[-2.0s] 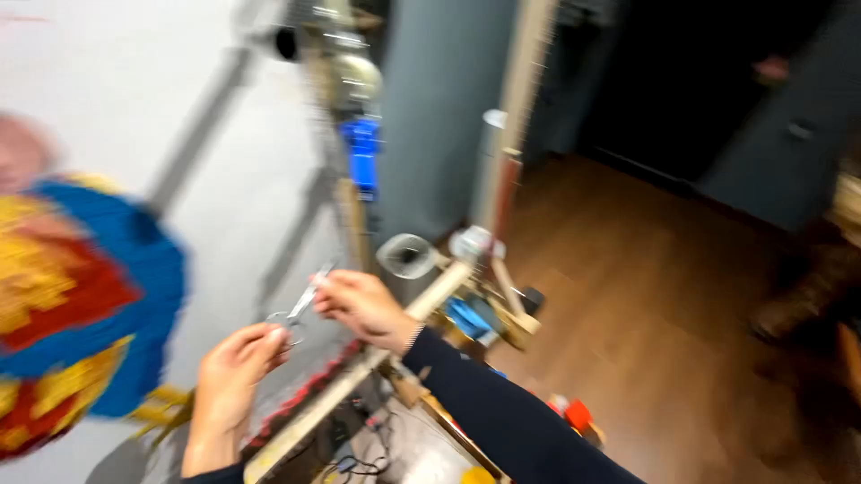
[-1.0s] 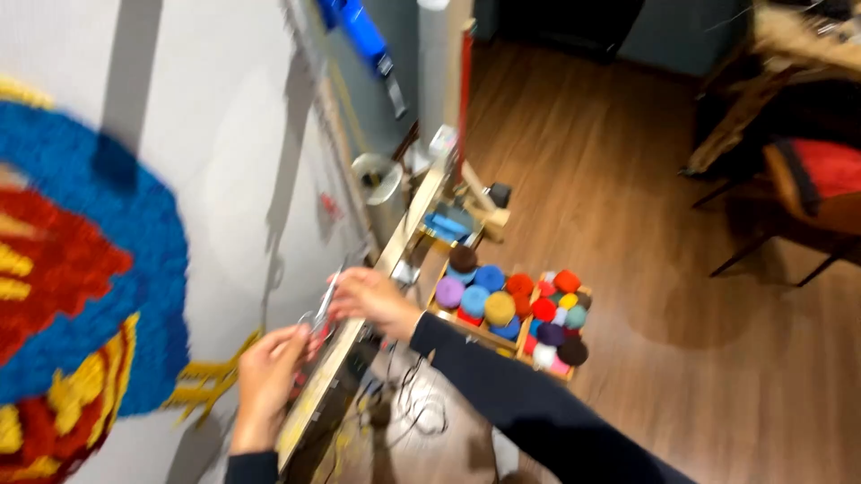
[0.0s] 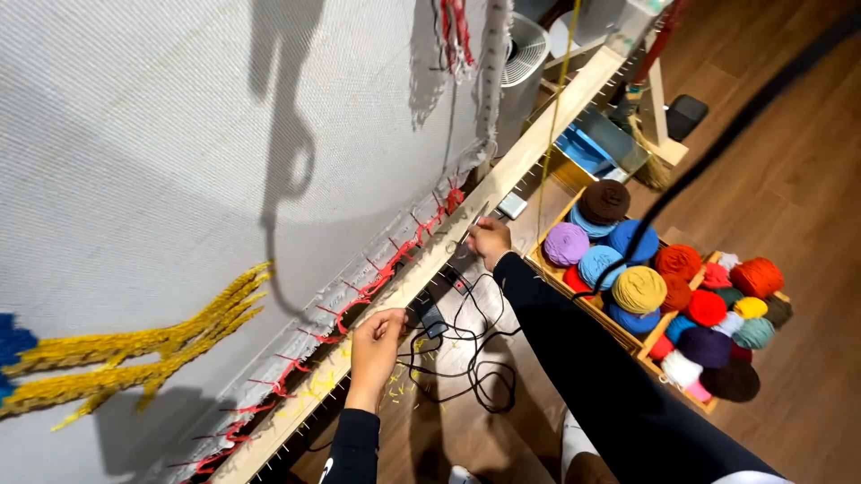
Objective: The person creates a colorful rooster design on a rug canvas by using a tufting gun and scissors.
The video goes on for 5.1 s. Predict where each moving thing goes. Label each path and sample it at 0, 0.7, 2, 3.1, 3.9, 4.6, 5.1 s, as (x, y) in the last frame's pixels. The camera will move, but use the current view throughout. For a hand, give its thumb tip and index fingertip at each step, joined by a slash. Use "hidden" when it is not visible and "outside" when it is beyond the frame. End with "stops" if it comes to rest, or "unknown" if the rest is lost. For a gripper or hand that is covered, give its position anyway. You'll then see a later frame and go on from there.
blue and silver tufting gun: outside outside hidden outside (475, 71) (420, 99) (419, 92)
left hand: (398, 315)/(404, 314) (365, 246)/(379, 240) unknown
right hand: (469, 227)/(474, 224) (384, 217)/(370, 182) outside unknown

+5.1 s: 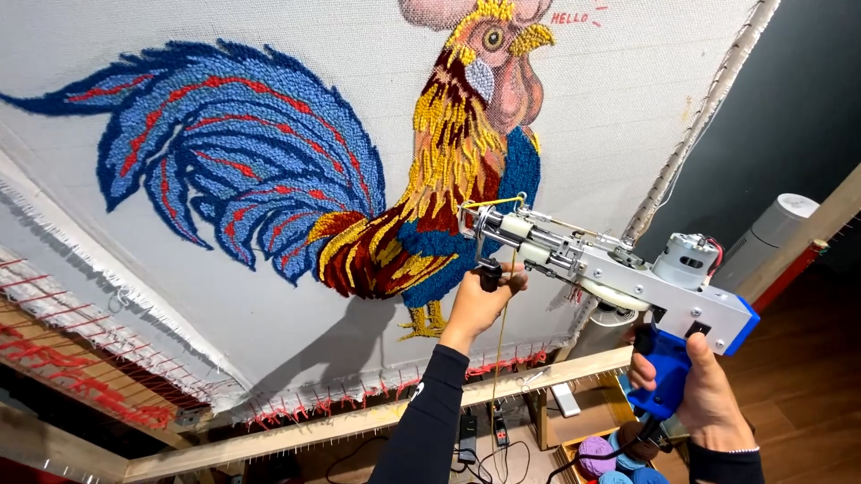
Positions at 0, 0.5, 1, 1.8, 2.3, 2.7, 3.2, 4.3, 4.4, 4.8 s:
blue and silver tufting gun: (622, 278) (613, 287) (611, 289) (611, 291) (616, 289) (615, 292) (612, 300) (597, 301) (597, 302) (589, 302)
left hand: (521, 279)/(521, 272) (514, 269)/(515, 263) (513, 263)/(514, 260) (515, 262)/(518, 265) (515, 257)/(520, 259) (513, 260)/(517, 261) (515, 267)/(519, 272) (502, 272)/(507, 279) (503, 273)/(506, 280) (496, 270)/(501, 276)
right hand: (701, 338)/(638, 336) (636, 358)/(610, 345) (633, 363)/(614, 349) (630, 369)/(612, 350) (634, 371)/(616, 349) (635, 375)/(617, 353) (634, 384)/(615, 357) (618, 384)/(598, 356) (619, 386)/(599, 357) (609, 387)/(588, 360)

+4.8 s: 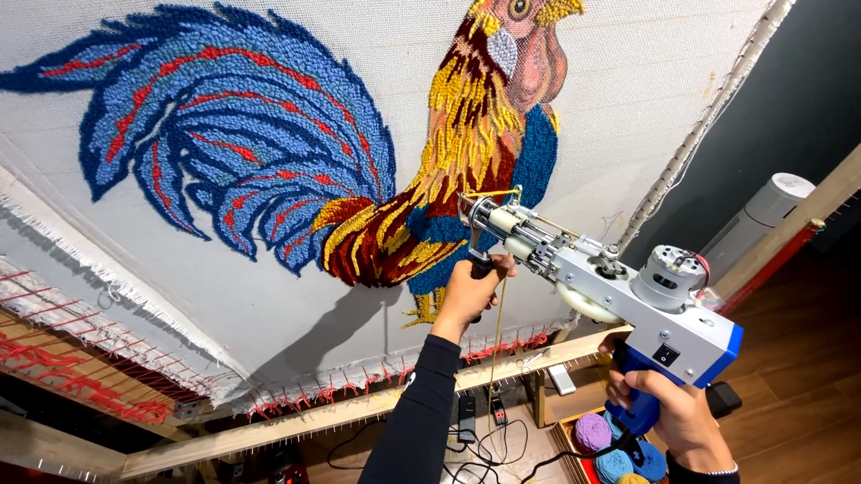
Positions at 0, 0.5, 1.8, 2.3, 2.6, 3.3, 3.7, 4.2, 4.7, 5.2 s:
blue and silver tufting gun: (608, 290) (599, 287) (600, 287) (576, 283) (530, 282) (529, 286) (527, 282) (534, 282) (543, 277) (574, 272)
left hand: (507, 259)/(511, 264) (502, 257)/(503, 263) (498, 267)/(506, 268) (495, 249)/(493, 255) (481, 246)/(477, 255) (474, 260)/(485, 241) (465, 255)/(471, 236) (470, 251)/(476, 238) (459, 252)/(479, 228) (499, 236)/(493, 241)
right hand: (633, 379)/(607, 350) (622, 370)/(599, 341) (623, 373)/(603, 332) (585, 367)/(575, 342) (542, 366)/(547, 338) (530, 363)/(534, 358) (527, 362)/(529, 361) (529, 356)/(523, 343) (528, 350)/(520, 334) (572, 362)/(559, 335)

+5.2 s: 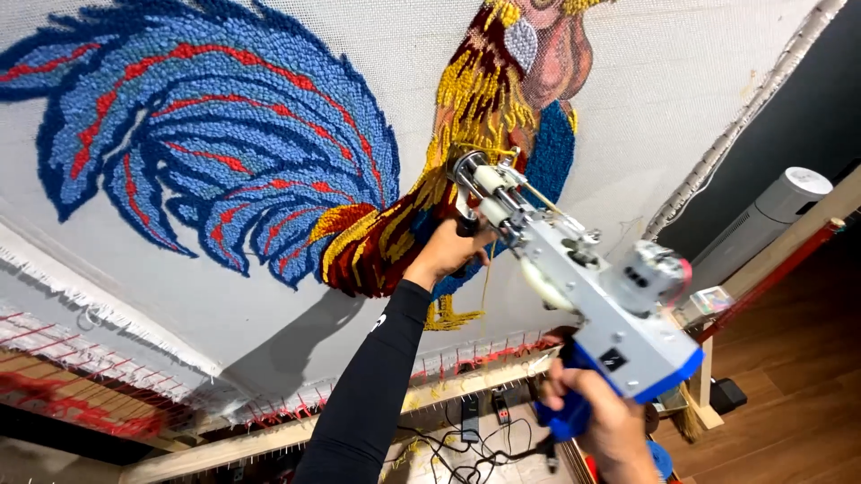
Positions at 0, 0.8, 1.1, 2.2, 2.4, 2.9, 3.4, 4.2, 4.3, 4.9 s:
blue and silver tufting gun: (576, 276) (643, 284) (623, 281) (600, 273) (561, 271) (557, 273) (559, 269) (651, 284) (661, 281) (686, 272)
left hand: (496, 235)/(489, 239) (533, 253)/(537, 250) (526, 256)/(530, 261) (507, 243)/(507, 248) (496, 234)/(491, 242) (497, 227)/(496, 230) (491, 229)/(485, 238) (546, 253)/(542, 254) (551, 251)/(544, 245) (457, 171)/(444, 164)
right hand: (572, 375)/(557, 345) (664, 395)/(630, 353) (645, 388)/(610, 349) (611, 372)/(584, 338) (571, 365)/(568, 346) (554, 361)/(547, 350) (549, 366)/(538, 343) (679, 400)/(637, 357) (688, 399)/(654, 352) (707, 392)/(665, 344)

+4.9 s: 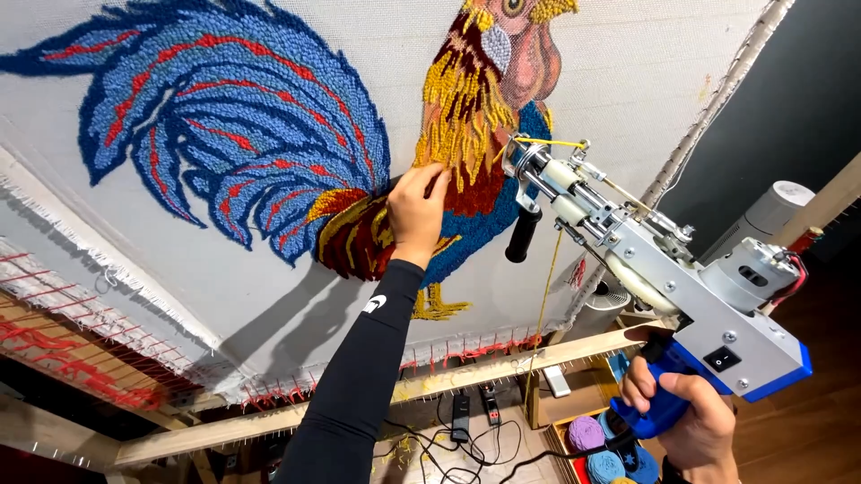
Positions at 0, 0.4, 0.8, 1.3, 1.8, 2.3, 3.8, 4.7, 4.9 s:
blue and silver tufting gun: (657, 269) (670, 271) (670, 268) (633, 282) (643, 279) (671, 275) (688, 244) (681, 211) (680, 210)
left hand: (447, 172)/(436, 166) (423, 159)/(417, 160) (433, 113)/(402, 129) (500, 275)/(499, 239) (527, 254)/(525, 250) (553, 248)/(550, 239) (581, 232)/(576, 238) (577, 205)/(569, 207) (576, 206)/(568, 208)
right hand: (673, 380)/(638, 337) (687, 382)/(652, 340) (693, 383)/(653, 338) (683, 377)/(661, 310) (668, 344)/(651, 312) (710, 340)/(669, 319) (737, 311)/(680, 308) (729, 265)/(676, 271) (728, 264)/(674, 269)

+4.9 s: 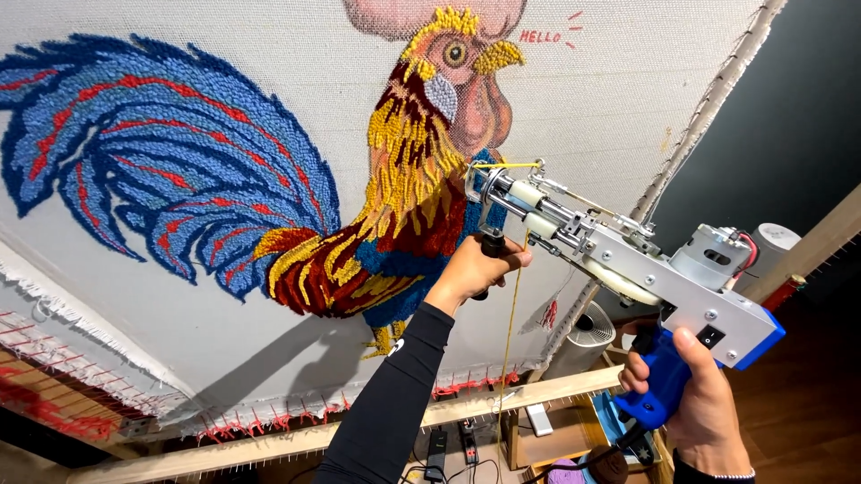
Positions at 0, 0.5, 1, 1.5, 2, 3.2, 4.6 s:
blue and silver tufting gun: (635, 269) (634, 268) (637, 266) (634, 259) (569, 242) (552, 249) (572, 247)
left hand: (530, 258)/(525, 258) (533, 260)/(529, 258) (534, 255)/(529, 256) (529, 253)/(522, 255) (507, 217)/(504, 222) (501, 215)/(498, 223) (501, 209)/(499, 215)
right hand: (681, 333)/(630, 331) (684, 331)/(632, 332) (685, 331)/(633, 331) (682, 324)/(648, 312) (585, 321)/(596, 300) (563, 330)/(574, 306) (572, 326)/(584, 321)

